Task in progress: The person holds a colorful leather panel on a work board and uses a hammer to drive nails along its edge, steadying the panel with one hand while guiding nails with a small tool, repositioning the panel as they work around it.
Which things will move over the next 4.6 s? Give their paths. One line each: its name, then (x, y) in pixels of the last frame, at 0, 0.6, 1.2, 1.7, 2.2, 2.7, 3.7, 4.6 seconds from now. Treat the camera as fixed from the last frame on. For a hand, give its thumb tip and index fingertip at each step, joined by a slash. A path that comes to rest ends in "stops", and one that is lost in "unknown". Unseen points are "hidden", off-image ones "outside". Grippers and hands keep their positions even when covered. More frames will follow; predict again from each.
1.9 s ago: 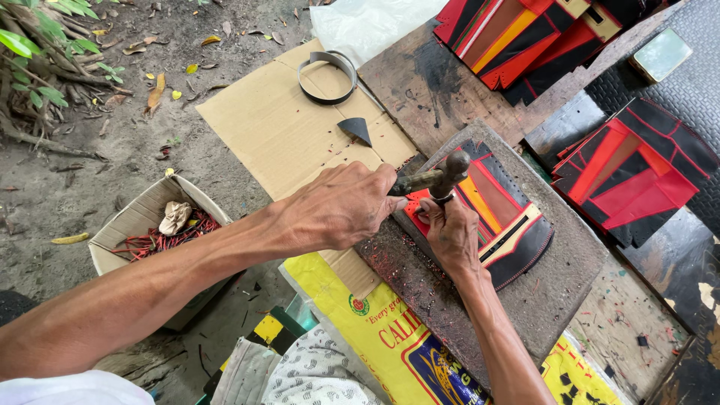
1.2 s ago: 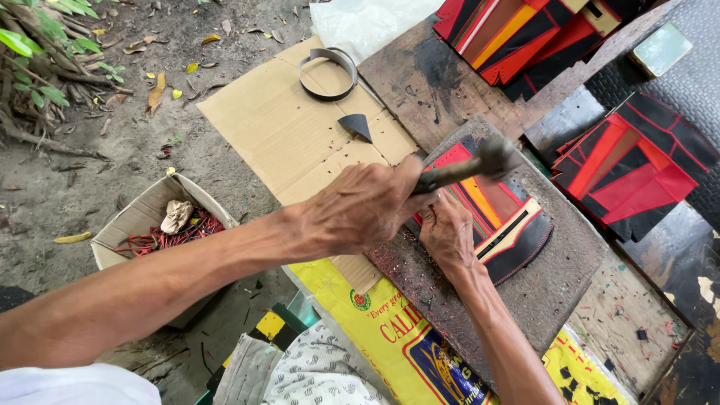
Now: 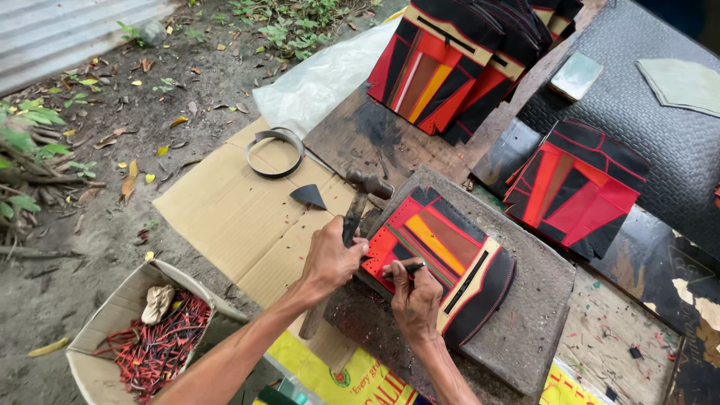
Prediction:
ball-peen hammer: (353, 216) (363, 218) (352, 196) (363, 196) (348, 196) (360, 183) (358, 198) (380, 220)
small metal punch tool: (409, 268) (501, 332) (514, 320) (418, 252) (410, 244) (395, 314) (411, 252) (397, 244)
red, black and orange leather panel: (439, 262) (442, 266) (435, 246) (439, 238) (438, 237) (442, 240) (436, 238) (436, 242)
left hand: (364, 244)/(354, 237) (372, 250)/(356, 242) (367, 231)/(352, 220) (372, 228)/(356, 219) (354, 219)/(334, 222) (384, 221)/(363, 217) (371, 234)/(356, 221) (367, 252)/(342, 250)
right hand: (396, 262)/(397, 269) (507, 324)/(495, 324) (516, 314)/(508, 310) (406, 250)/(405, 253) (399, 244)/(401, 246) (379, 301)/(384, 304) (399, 251)/(399, 252) (386, 246)/(390, 244)

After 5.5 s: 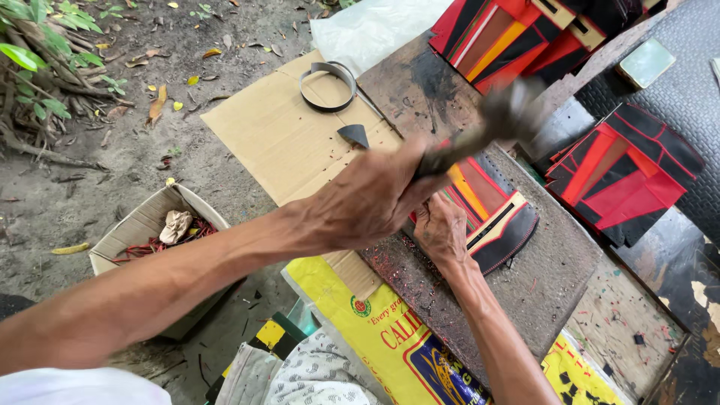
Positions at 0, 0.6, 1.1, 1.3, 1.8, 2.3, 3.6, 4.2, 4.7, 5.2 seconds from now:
ball-peen hammer: (464, 144) (410, 185) (421, 186) (454, 173) (459, 161) (414, 186) (437, 195) (406, 202) (405, 201) (414, 190)
small metal punch tool: (433, 203) (437, 204) (431, 206) (433, 206) (436, 207) (440, 208) (432, 210) (452, 218) (447, 220) (438, 216)
left hand: (444, 178)/(426, 162) (394, 206)/(369, 197) (410, 208)/(377, 196) (422, 206)/(397, 192) (445, 192)/(416, 182) (399, 206)/(368, 197) (424, 212)/(399, 201) (382, 231)/(384, 210) (387, 224)/(373, 214) (401, 209)/(377, 206)
right hand: (416, 200)/(417, 196) (433, 201)/(427, 199) (421, 204)/(423, 206) (424, 208)/(420, 208) (421, 206)/(421, 201) (430, 203)/(430, 202) (426, 208)/(428, 206) (441, 212)/(441, 217) (439, 217)/(438, 218) (429, 216)/(434, 216)

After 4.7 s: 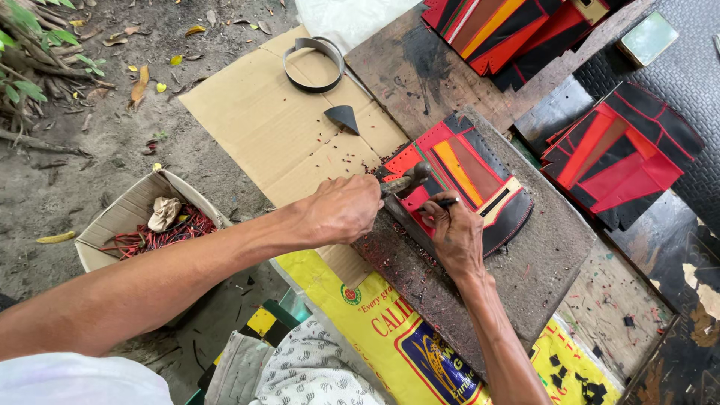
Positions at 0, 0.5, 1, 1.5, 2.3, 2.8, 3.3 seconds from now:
ball-peen hammer: (397, 186) (406, 175) (490, 132) (387, 167) (368, 140) stops
small metal punch tool: (440, 205) (431, 201) (426, 199) (430, 203) (425, 190) (480, 183) (472, 202)
red, black and orange leather panel: (459, 186) (459, 186) (459, 186) (459, 186) (445, 174) stops
left hand: (378, 209)/(364, 199) (392, 194)/(367, 192) (452, 171)/(429, 169) (377, 189)/(352, 185) (395, 182)/(364, 162) stops
right hand: (432, 202)/(431, 203) (421, 201)/(427, 201) (418, 201)/(423, 197) (420, 202)/(426, 201) (412, 185)/(420, 190) (480, 173)/(475, 180) (466, 195)/(459, 199)

